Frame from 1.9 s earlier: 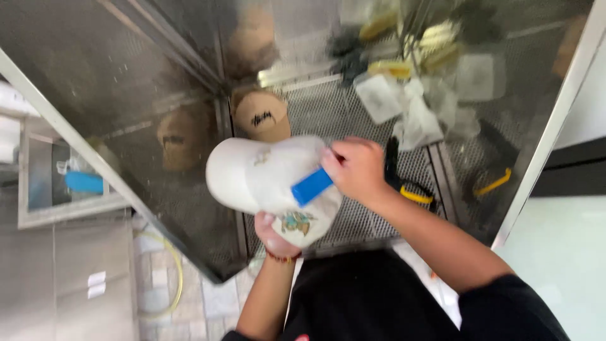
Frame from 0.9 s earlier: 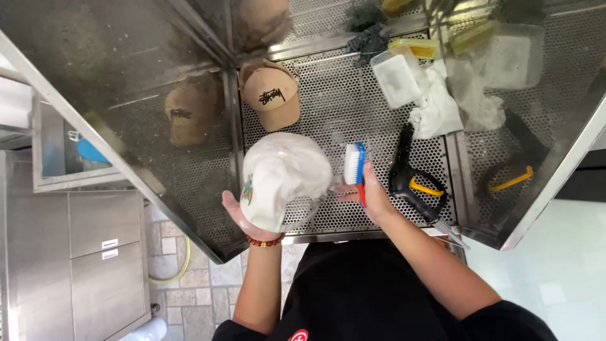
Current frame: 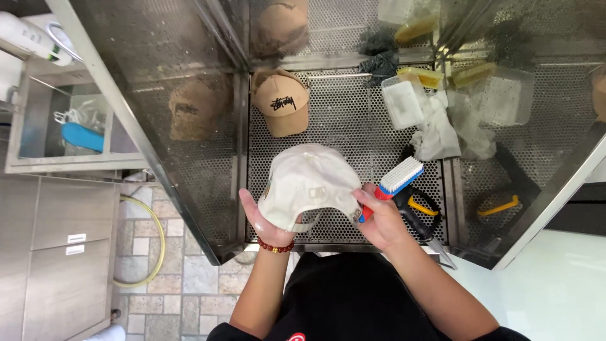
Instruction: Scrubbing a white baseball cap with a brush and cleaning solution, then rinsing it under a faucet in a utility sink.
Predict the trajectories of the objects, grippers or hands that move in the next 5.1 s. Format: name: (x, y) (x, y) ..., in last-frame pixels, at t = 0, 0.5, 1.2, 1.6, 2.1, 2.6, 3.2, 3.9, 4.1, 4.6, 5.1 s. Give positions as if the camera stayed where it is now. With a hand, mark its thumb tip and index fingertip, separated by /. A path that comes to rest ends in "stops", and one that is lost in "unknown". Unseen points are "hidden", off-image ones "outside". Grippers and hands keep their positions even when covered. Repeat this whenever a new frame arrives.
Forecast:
white baseball cap: (309, 184) (264, 201) (280, 205) (281, 196) (262, 192) (259, 183) (268, 188) (245, 181) (248, 184) (244, 187) (235, 162)
blue and red scrub brush: (391, 187) (396, 114) (406, 111) (345, 148) (276, 182) (279, 178) (275, 186) (260, 188) (261, 169) (256, 157) (260, 183)
left hand: (241, 193)/(284, 170) (228, 210)/(246, 184) (255, 202)/(272, 182) (256, 195)/(275, 179) (258, 203)/(269, 175) (247, 192)/(273, 170) (243, 191)/(274, 169) (217, 192)/(258, 164) (214, 190)/(255, 165) (211, 188)/(247, 156) (200, 181)/(230, 155)
right hand: (360, 195)/(373, 202) (394, 122)/(407, 118) (404, 115)/(409, 119) (351, 163)/(352, 148) (285, 189)/(284, 163) (278, 188)/(281, 161) (279, 185)/(305, 171) (259, 176)/(293, 171) (254, 173)/(288, 174) (250, 160)/(280, 162) (245, 188)/(276, 184)

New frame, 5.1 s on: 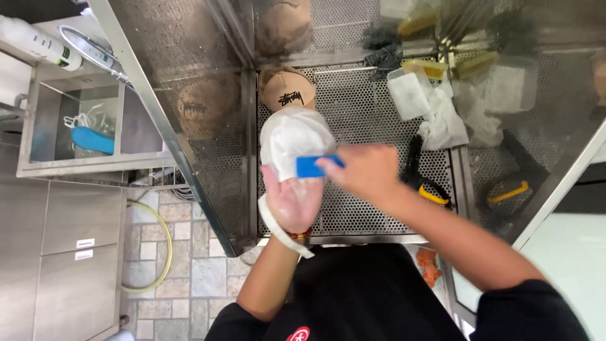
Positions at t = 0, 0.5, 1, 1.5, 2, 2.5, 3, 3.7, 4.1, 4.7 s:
white baseball cap: (296, 147) (291, 146) (296, 169) (299, 168) (289, 157) (296, 170) (296, 171) (312, 150) (287, 147) (292, 152)
blue and red scrub brush: (324, 166) (331, 172) (340, 157) (316, 139) (322, 184) (358, 195) (370, 183) (312, 176) stops
left hand: (263, 166)/(293, 140) (248, 169)/(279, 140) (271, 179)/(286, 147) (269, 170)/(298, 142) (251, 165)/(278, 137) (255, 168)/(291, 143) (271, 195)/(290, 159) (270, 168)/(295, 149) (267, 164)/(290, 150) (258, 163)/(278, 140)
right hand: (310, 170)/(337, 167) (325, 171)/(349, 170) (337, 150)/(359, 154) (310, 148)/(340, 150) (318, 181)/(340, 183) (337, 193)/(351, 189) (346, 192)/(350, 182) (314, 197)/(320, 166) (311, 191)/(311, 166) (315, 186)/(312, 165)

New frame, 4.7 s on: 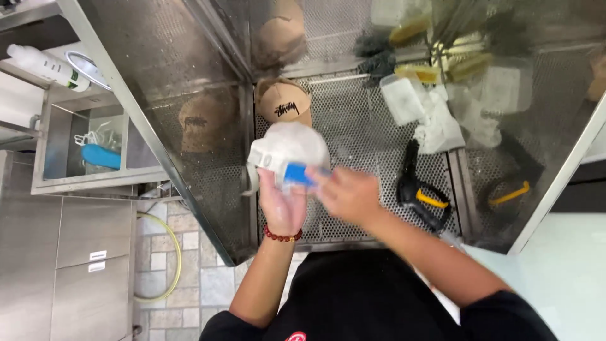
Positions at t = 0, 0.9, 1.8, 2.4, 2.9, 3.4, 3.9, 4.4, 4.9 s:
white baseball cap: (291, 154) (311, 174) (286, 153) (302, 182) (316, 192) (280, 144) (273, 150) (304, 173) (312, 176)
blue and red scrub brush: (308, 176) (307, 181) (311, 180) (299, 170) (297, 163) (311, 162) (369, 177) (354, 217) (322, 171)
left hand: (258, 167)/(277, 144) (283, 169)/(306, 141) (261, 165)/(272, 140) (287, 180)/(291, 168) (297, 181)/(303, 176) (251, 173)/(258, 140) (243, 167)/(251, 135) (279, 174)/(294, 154) (286, 173)/(309, 156)
right hand: (314, 187)/(310, 166) (307, 164)/(333, 151) (317, 189)/(326, 162) (304, 182)/(300, 154) (306, 174)/(297, 147) (312, 180)/(318, 149) (334, 197)/(348, 186) (339, 240)/(342, 210) (328, 190)/(318, 166)

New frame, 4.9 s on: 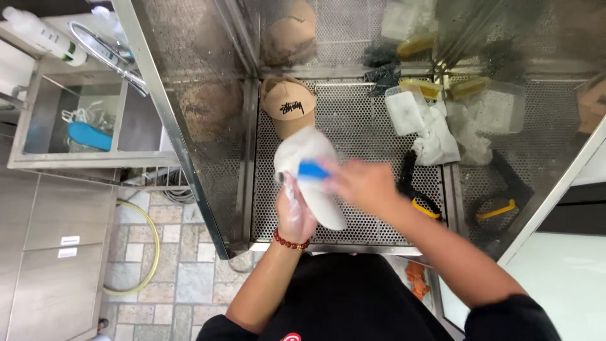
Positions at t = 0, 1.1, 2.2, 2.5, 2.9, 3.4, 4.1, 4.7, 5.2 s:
white baseball cap: (309, 175) (328, 181) (339, 207) (342, 205) (347, 205) (343, 207) (329, 161) (330, 136) (323, 124)
blue and red scrub brush: (319, 171) (361, 187) (385, 157) (389, 154) (391, 149) (386, 147) (413, 113) (315, 167) (313, 144)
left hand: (283, 170)/(308, 155) (308, 173)/(317, 167) (300, 190)/(295, 194) (297, 192)/(295, 192) (302, 181)/(301, 161) (287, 181)/(301, 163) (303, 138)/(307, 153) (289, 138)/(310, 133) (290, 143)/(311, 134)
right hand: (323, 191)/(317, 166) (352, 208)/(365, 176) (391, 190)/(386, 180) (394, 187)/(388, 176) (398, 181)/(392, 172) (395, 178)/(387, 170) (402, 133)/(415, 113) (317, 184)/(319, 159) (314, 164)/(320, 142)

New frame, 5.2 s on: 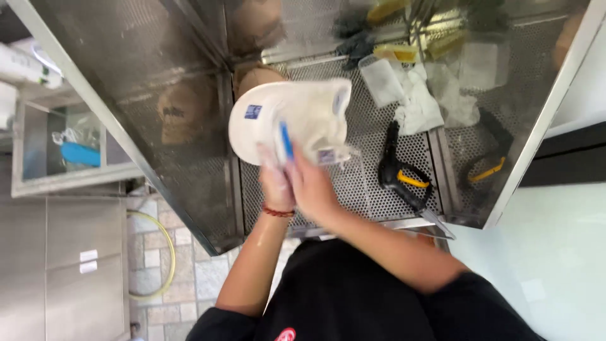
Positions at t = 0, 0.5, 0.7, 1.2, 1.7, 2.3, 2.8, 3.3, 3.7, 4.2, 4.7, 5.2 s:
white baseball cap: (295, 121) (298, 127) (310, 140) (311, 153) (310, 146) (290, 169) (304, 196) (304, 177) (307, 189) (311, 206) stops
blue and red scrub brush: (286, 145) (297, 130) (301, 142) (309, 134) (307, 122) (335, 162) (324, 195) (331, 197) (337, 200) (313, 241) (303, 237) (308, 225)
left hand: (264, 147)/(285, 132) (274, 153)/(296, 157) (284, 161)/(278, 143) (284, 174)/(283, 152) (285, 181)/(285, 158) (253, 179)/(246, 169) (275, 198)/(272, 187) (291, 207)/(265, 192) (314, 227)/(309, 223) (309, 246)/(315, 245) (293, 246)/(303, 246) (289, 241)/(303, 231)
right hand: (290, 166)/(294, 141) (299, 142)/(290, 132) (301, 150)/(293, 142) (312, 133)/(310, 146) (311, 125)/(300, 129) (335, 176)/(337, 162) (331, 205)/(329, 196) (335, 202)/(339, 201) (342, 209)/(345, 208) (322, 244)/(318, 234) (317, 252)/(310, 235) (320, 240)/(316, 226)

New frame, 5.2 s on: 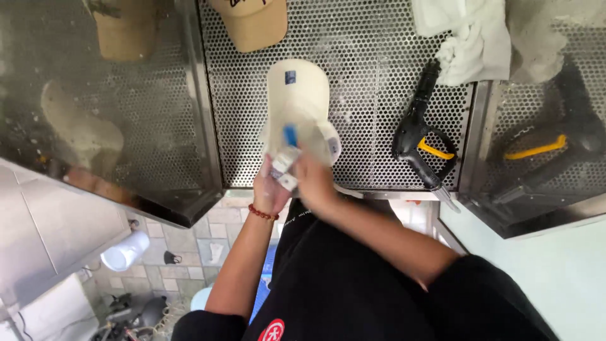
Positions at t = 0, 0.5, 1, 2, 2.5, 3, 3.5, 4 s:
white baseball cap: (298, 116) (288, 137) (298, 128) (318, 121) (299, 119) (276, 104) (262, 75) (272, 62)
blue and red scrub brush: (291, 138) (300, 148) (341, 134) (341, 147) (308, 157) (286, 136) (266, 101) outside
left hand: (265, 154)/(284, 144) (244, 149)/(266, 135) (258, 135)/(273, 138) (287, 145)/(297, 138) (278, 147)/(296, 139) (220, 138)/(280, 102) (225, 126)/(266, 80) (213, 107)/(250, 68)
right hand: (302, 158)/(301, 141) (298, 145)/(303, 133) (316, 158)/(328, 156) (339, 160)/(347, 148) (316, 172)/(313, 144) (297, 152)/(290, 126) (285, 124)/(276, 94) outside

